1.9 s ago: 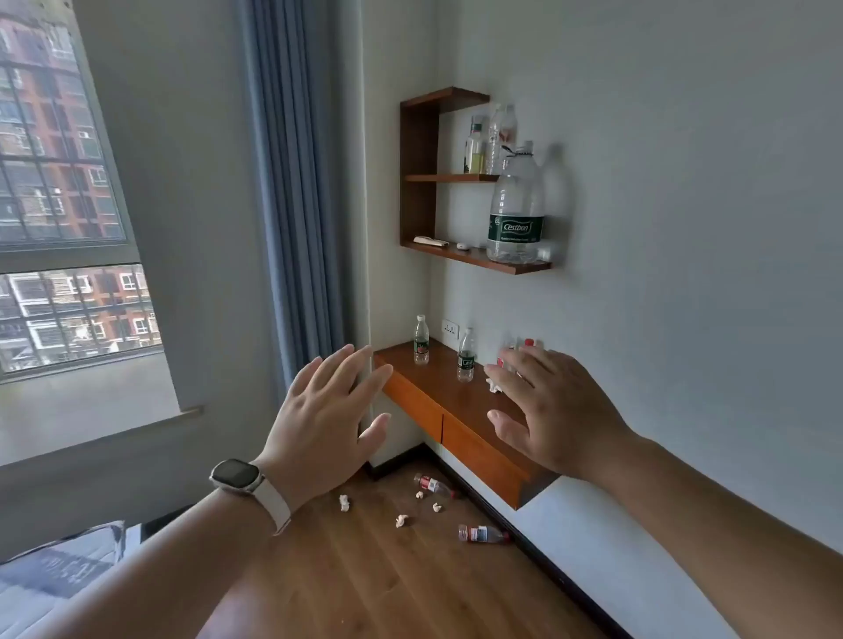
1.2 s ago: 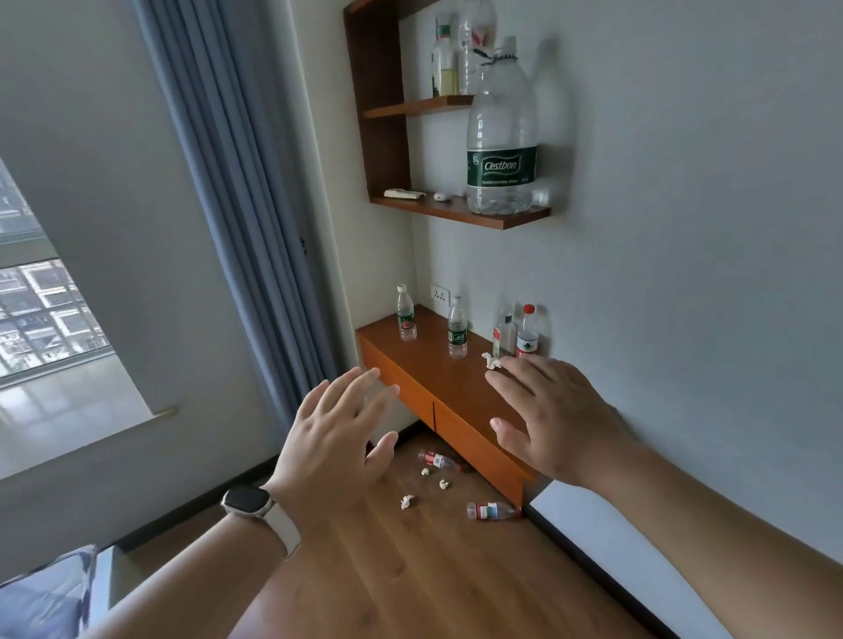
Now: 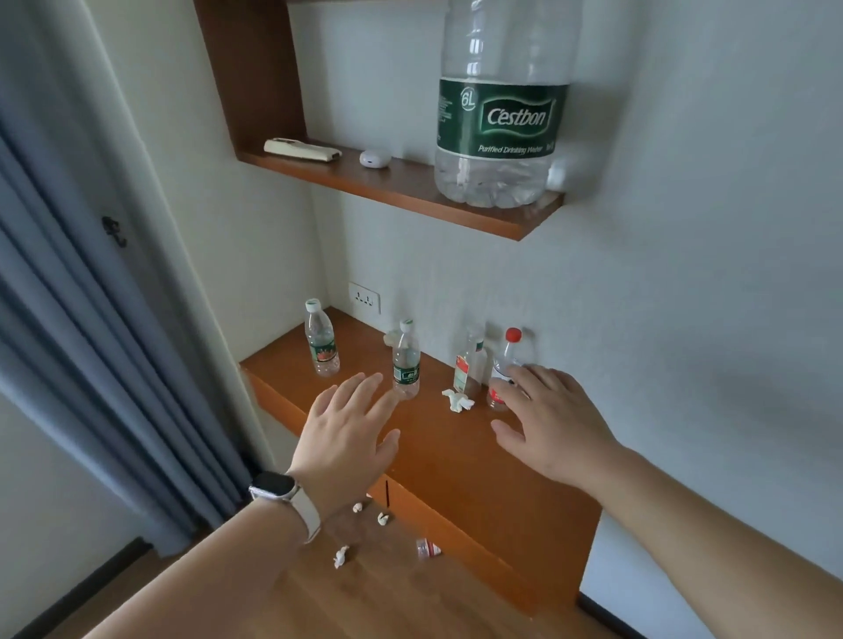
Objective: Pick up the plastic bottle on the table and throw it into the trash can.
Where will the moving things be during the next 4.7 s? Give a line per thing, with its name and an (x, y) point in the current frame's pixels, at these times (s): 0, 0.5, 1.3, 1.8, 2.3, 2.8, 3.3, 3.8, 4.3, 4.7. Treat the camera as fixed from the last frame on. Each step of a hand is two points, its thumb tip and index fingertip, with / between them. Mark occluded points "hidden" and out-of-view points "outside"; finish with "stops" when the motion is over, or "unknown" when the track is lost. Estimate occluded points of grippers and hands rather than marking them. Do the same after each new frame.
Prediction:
red-capped plastic bottle with red label: (504, 369) (504, 369) (504, 369) (504, 365) (508, 366) (532, 408) (635, 509) outside hidden hidden
white-capped square clear plastic bottle: (470, 365) (470, 365) (470, 365) (472, 355) (471, 352) (500, 381) (586, 454) outside hidden hidden
left hand: (398, 431)/(395, 393) (406, 387)/(410, 360) (466, 350)/(458, 339) (482, 353)/(474, 337) (478, 346)/(479, 339) (503, 377)/(508, 361) (592, 452)/(606, 429) outside unknown
right hand: (499, 422)/(500, 393) (481, 396)/(492, 374) (508, 362)/(520, 355) (494, 353)/(513, 343) (499, 355)/(517, 346) (534, 398)/(531, 396) (632, 486)/(669, 495) outside unknown

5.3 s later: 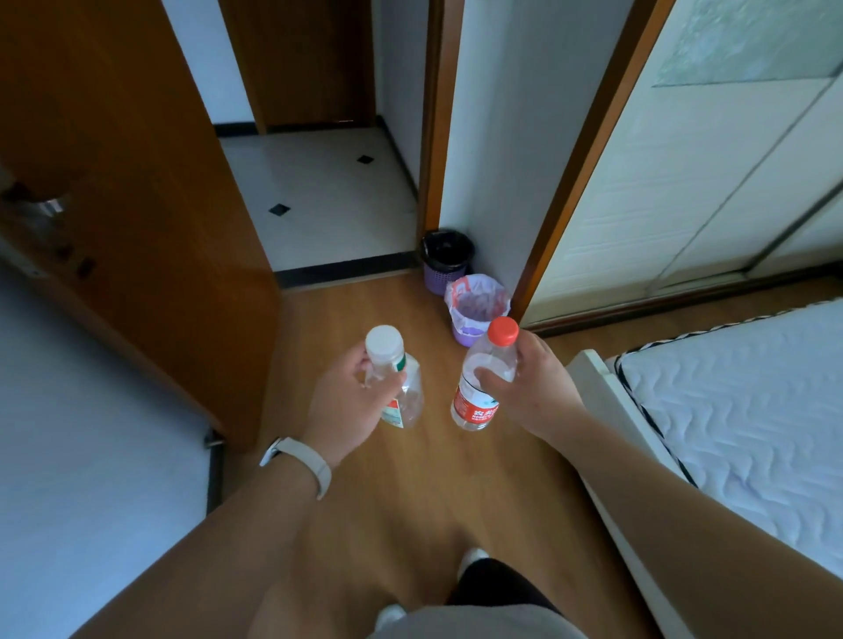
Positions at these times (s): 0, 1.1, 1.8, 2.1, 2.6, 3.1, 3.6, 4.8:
red-capped plastic bottle with red label: (483, 377) (531, 198) (499, 167) (502, 184) (500, 261) (483, 312) stops
white-capped square clear plastic bottle: (394, 379) (476, 186) (458, 154) (470, 172) (479, 240) (470, 300) stops
left hand: (403, 374)/(395, 351) (487, 175)/(480, 162) (462, 140)/(462, 134) (475, 162)/(476, 158) (483, 237)/(483, 230) (476, 295)/(473, 293) (467, 270)/(471, 266) (502, 139)/(517, 132)
right hand: (473, 366)/(494, 341) (528, 182)/(542, 173) (494, 151)/(511, 149) (499, 171)/(514, 169) (497, 251)/(511, 252) (482, 304)/(492, 307) (488, 282)/(495, 282) (519, 146)/(539, 149)

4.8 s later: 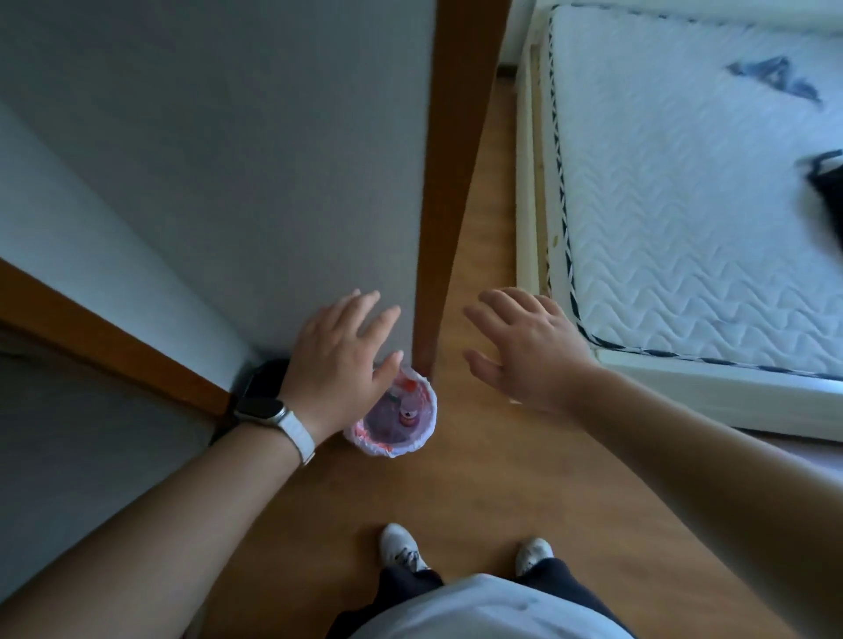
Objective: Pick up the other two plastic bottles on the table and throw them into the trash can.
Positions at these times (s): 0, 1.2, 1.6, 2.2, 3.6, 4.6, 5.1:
left hand: (393, 352)/(386, 310) outside outside outside unknown
right hand: (468, 352)/(470, 312) outside outside outside unknown

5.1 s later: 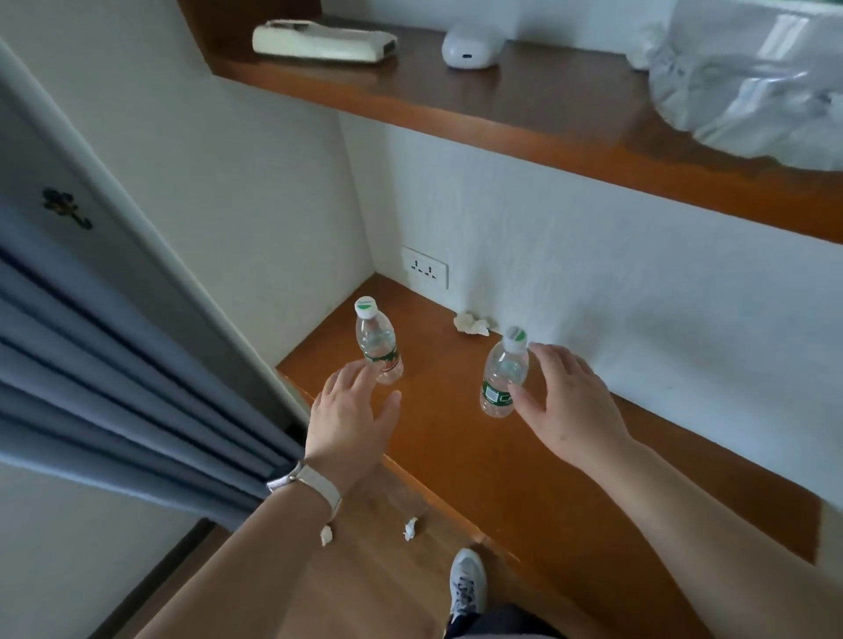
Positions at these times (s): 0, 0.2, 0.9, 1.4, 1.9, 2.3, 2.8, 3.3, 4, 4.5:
small water bottle with green and orange label: (378, 341) (378, 341) (382, 343) (385, 337) (412, 347) (458, 426) outside outside hidden hidden
small water bottle with green label: (504, 373) (504, 373) (503, 373) (467, 365) (457, 400) (497, 536) outside hidden hidden hidden
left hand: (396, 388)/(382, 359) (393, 359)/(372, 339) (390, 328)/(372, 310) (383, 322)/(382, 299) (402, 336)/(407, 311) (447, 426)/(472, 387) outside unknown
right hand: (514, 385)/(529, 347) (511, 368)/(542, 328) (489, 362)/(509, 341) (447, 349)/(465, 332) (427, 378)/(460, 364) (461, 517)/(516, 519) outside unknown

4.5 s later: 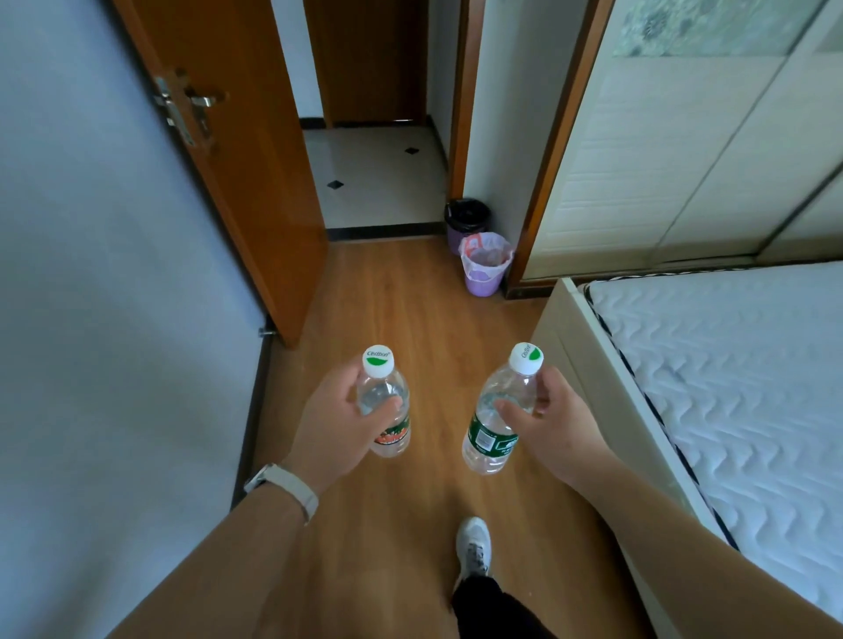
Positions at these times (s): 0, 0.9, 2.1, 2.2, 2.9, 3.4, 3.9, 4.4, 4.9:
small water bottle with green and orange label: (385, 403) (451, 205) (435, 126) (437, 121) (482, 108) (484, 128) (485, 191) (482, 239) (486, 225)
small water bottle with green label: (501, 411) (510, 226) (474, 144) (473, 141) (515, 127) (513, 139) (501, 200) (490, 248) (490, 244)
left hand: (397, 400)/(389, 376) (454, 208)/(454, 184) (440, 126)/(439, 117) (442, 122)/(440, 115) (485, 109)/(486, 101) (487, 129)/(491, 124) (488, 190)/(489, 188) (485, 240)/(485, 236) (482, 220)/(488, 217)
right hand: (497, 404)/(514, 388) (505, 220)/(516, 209) (472, 139)/(484, 139) (471, 136)/(484, 136) (514, 125)/(523, 127) (514, 139)/(525, 143) (501, 201)/(510, 204) (488, 247)/(496, 251) (494, 231)/(503, 232)

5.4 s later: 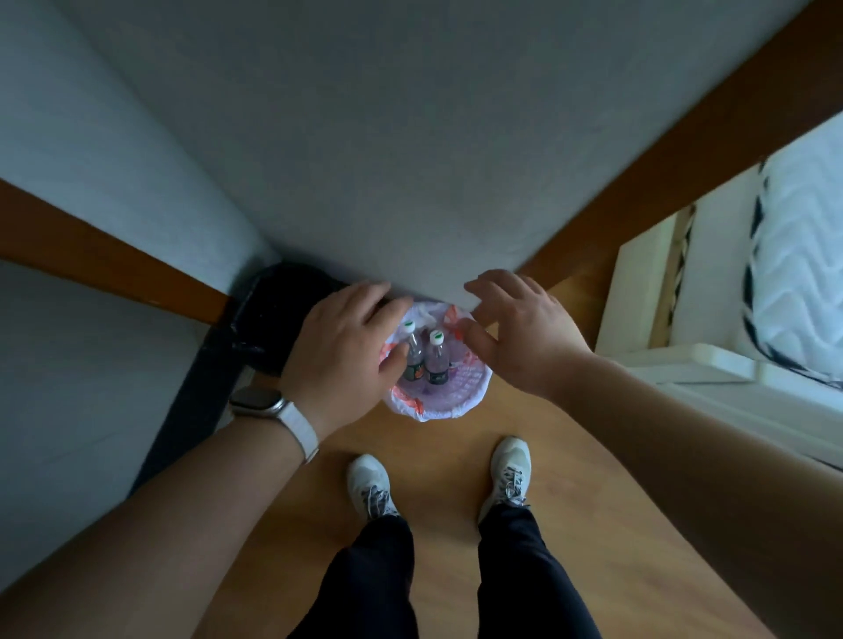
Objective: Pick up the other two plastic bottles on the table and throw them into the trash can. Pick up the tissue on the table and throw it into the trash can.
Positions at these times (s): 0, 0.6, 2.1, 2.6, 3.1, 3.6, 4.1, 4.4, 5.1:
left hand: (398, 344)/(397, 303) (642, 342)/(669, 193) unknown
right hand: (462, 322)/(467, 285) outside unknown

